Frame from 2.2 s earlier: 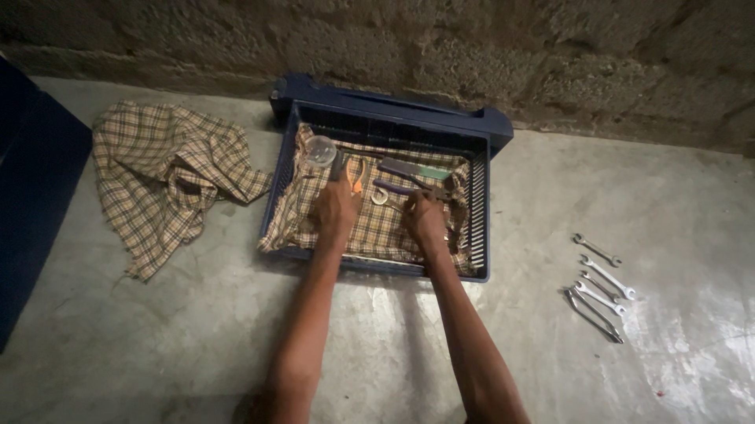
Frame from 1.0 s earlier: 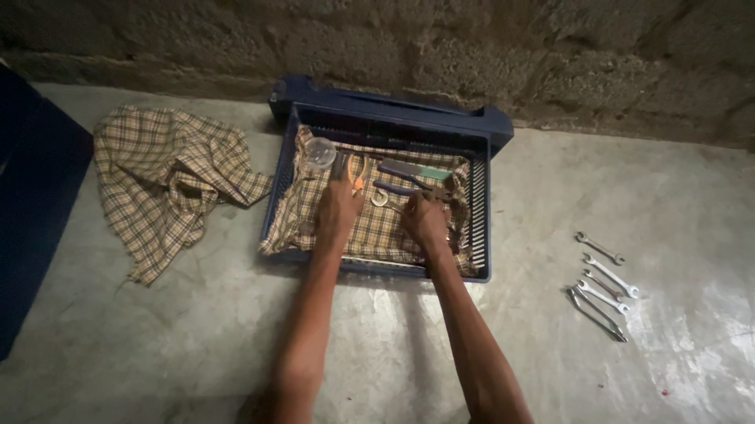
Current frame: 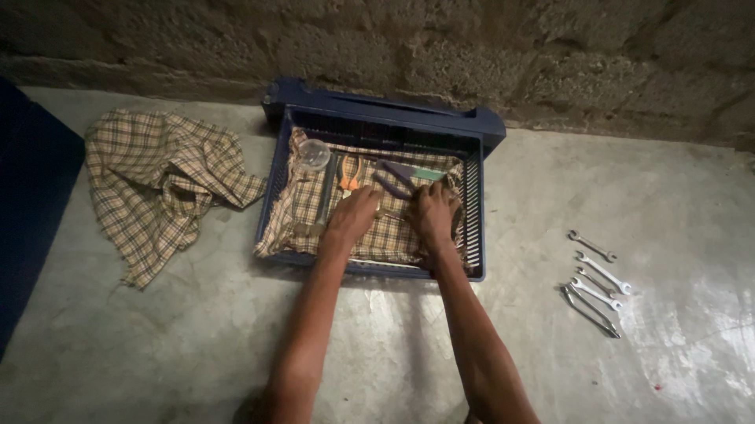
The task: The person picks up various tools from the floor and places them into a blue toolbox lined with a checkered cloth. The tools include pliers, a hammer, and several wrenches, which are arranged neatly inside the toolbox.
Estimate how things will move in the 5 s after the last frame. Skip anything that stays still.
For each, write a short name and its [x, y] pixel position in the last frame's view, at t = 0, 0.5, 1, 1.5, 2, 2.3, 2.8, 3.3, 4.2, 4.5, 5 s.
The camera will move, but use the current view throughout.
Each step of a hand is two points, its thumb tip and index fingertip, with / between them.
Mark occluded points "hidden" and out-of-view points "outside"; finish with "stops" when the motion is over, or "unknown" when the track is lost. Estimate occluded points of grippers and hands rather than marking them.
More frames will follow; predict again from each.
large rusty open-end wrench: [399, 216] [395, 224] [378, 200] [329, 210] [331, 207] [332, 206] [331, 207] [331, 209] stops
blue-handled pliers: [407, 188] [411, 192] [413, 190] [390, 195] [370, 217] [375, 225] [371, 220] [366, 214] [352, 199] [365, 211] [365, 211]
left hand: [369, 205]/[382, 186] [377, 226]/[375, 215] [358, 184]/[360, 175] [289, 161]/[302, 166] [285, 165]/[299, 165] [285, 165]/[299, 164] [285, 165]/[299, 164] [286, 167]/[299, 168] [288, 168]/[301, 168] [291, 170]/[303, 169] [304, 171]/[309, 168]
right hand: [409, 214]/[423, 191] [407, 208]/[421, 202] [408, 202]/[424, 203] [389, 210]/[403, 209] [380, 236]/[388, 223] [386, 237]/[395, 231] [392, 214]/[389, 197] [391, 198]/[369, 172] [369, 213]/[377, 197] [378, 190]/[380, 181] [448, 183]/[443, 175]

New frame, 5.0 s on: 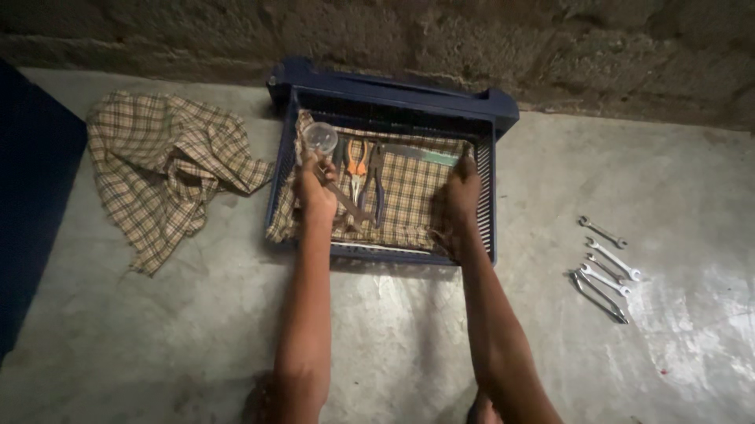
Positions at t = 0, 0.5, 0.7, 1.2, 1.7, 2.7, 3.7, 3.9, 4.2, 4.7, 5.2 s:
large rusty open-end wrench: [342, 198] [371, 172] [392, 168] [414, 171] [419, 174] [418, 170] [418, 170] [415, 170] [416, 171] [418, 174] [413, 180]
left hand: [310, 155]/[316, 152] [348, 142]/[333, 127] [369, 140]/[357, 127] [396, 167]/[389, 156] [397, 171]/[392, 157] [383, 177]/[394, 160] [387, 181]/[387, 173] [380, 178]/[376, 177] [384, 181]/[381, 170] [384, 185]/[387, 178] [385, 199]/[384, 178]
right hand: [457, 167]/[451, 160] [432, 166]/[428, 170] [423, 177]/[423, 185] [445, 180]/[452, 156] [451, 185]/[465, 154] [435, 184]/[442, 171] [432, 187]/[446, 165] [436, 182]/[445, 165] [437, 189]/[448, 165] [439, 191]/[451, 160] [437, 181]/[450, 159]

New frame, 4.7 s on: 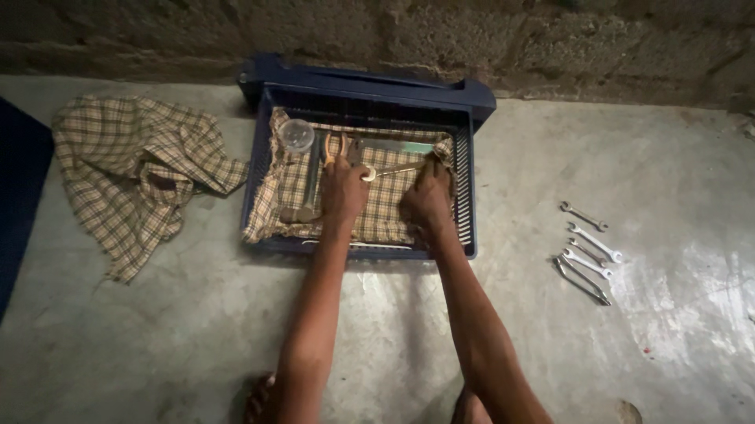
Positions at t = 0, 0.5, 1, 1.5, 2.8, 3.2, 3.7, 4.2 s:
large rusty open-end wrench: [398, 170] [393, 175] [394, 175] [396, 177] [374, 173] [367, 171] stops
left hand: [363, 182]/[366, 175] [365, 196]/[363, 174] [365, 191]/[363, 175] [371, 202]/[367, 195] [375, 218]/[360, 199] [381, 221]/[362, 201] [371, 196]/[360, 174] [338, 181]/[339, 171]
right hand: [419, 186]/[430, 154] [417, 176]/[429, 153] [422, 185]/[426, 157] [415, 182]/[418, 160] [384, 188]/[379, 172] [377, 195]/[368, 176] [376, 202]/[367, 184] [362, 202]/[361, 186]

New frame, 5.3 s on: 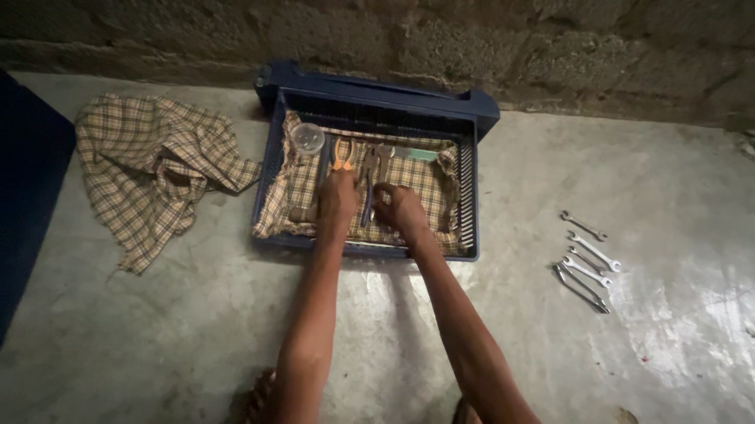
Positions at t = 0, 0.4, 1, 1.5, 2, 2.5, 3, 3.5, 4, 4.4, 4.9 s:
left hand: [355, 187]/[354, 182] [354, 185]/[353, 184] [362, 188]/[356, 186] [329, 173]/[332, 174] [356, 184]/[342, 182] [355, 185]/[343, 183] [356, 179]/[344, 180] [356, 179]/[345, 182] [355, 175]/[344, 179] [342, 158]/[334, 149] [377, 181]/[377, 154]
right hand: [373, 202]/[375, 190] [373, 201]/[374, 189] [380, 200]/[381, 188] [386, 205]/[389, 185] [387, 195]/[391, 183] [384, 197]/[389, 182] [386, 198]/[391, 183] [386, 196]/[391, 183] [386, 196]/[391, 181] [388, 191]/[393, 180] [386, 187]/[391, 171]

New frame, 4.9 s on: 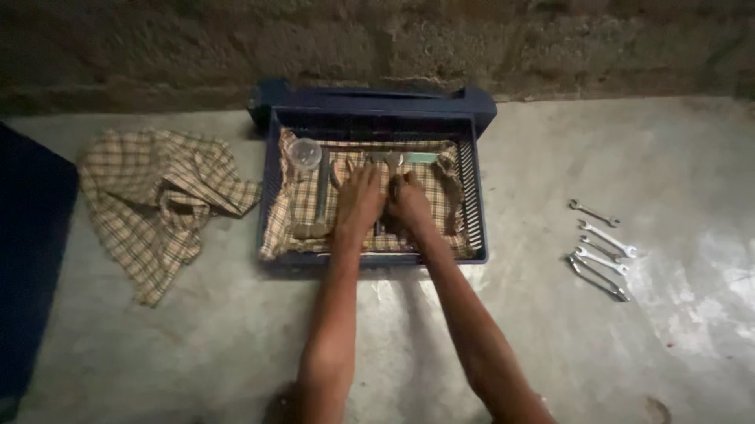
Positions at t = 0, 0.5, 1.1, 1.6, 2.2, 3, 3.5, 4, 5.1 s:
shiny silver open-end wrench: [606, 238] [606, 238] [606, 238] [606, 238] [606, 238] [607, 243] [604, 238] [601, 237] [564, 179]
left hand: [377, 191]/[375, 164] [380, 195]/[376, 167] [383, 189]/[382, 167] [431, 152]/[428, 131] [552, 204]/[557, 184] [607, 256]/[607, 215] [586, 239]/[604, 220] [588, 242]/[594, 214] [558, 172]/[551, 170]
right hand: [387, 195]/[391, 179] [387, 183]/[392, 175] [390, 198]/[396, 187] [471, 156]/[481, 134] [595, 224]/[614, 206] [643, 258]/[657, 251] [634, 260]/[649, 257] [629, 253]/[642, 254] [610, 188]/[604, 183]

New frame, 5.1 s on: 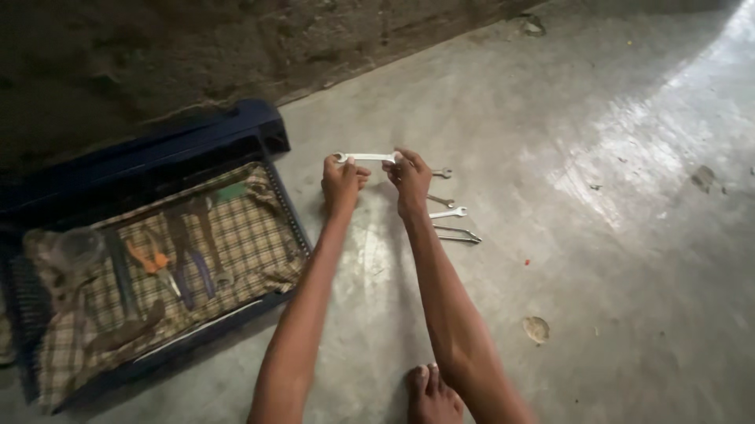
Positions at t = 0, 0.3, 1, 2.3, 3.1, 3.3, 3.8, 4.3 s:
shiny silver open-end wrench: [368, 157] [318, 147] [181, 197] [192, 231] stops
left hand: [350, 157]/[346, 156] [286, 150]/[295, 151] [156, 220]/[149, 209] [189, 280]/[193, 255] [198, 270]/[194, 251] [203, 269]/[192, 242] [184, 271]/[197, 240] [182, 266]/[183, 243]
right hand: [398, 154]/[395, 149] [348, 143]/[345, 134] [210, 181]/[214, 180] [206, 241]/[216, 232] [229, 217]/[230, 184] [232, 205]/[228, 190] [209, 231]/[202, 224] [206, 232]/[204, 222]

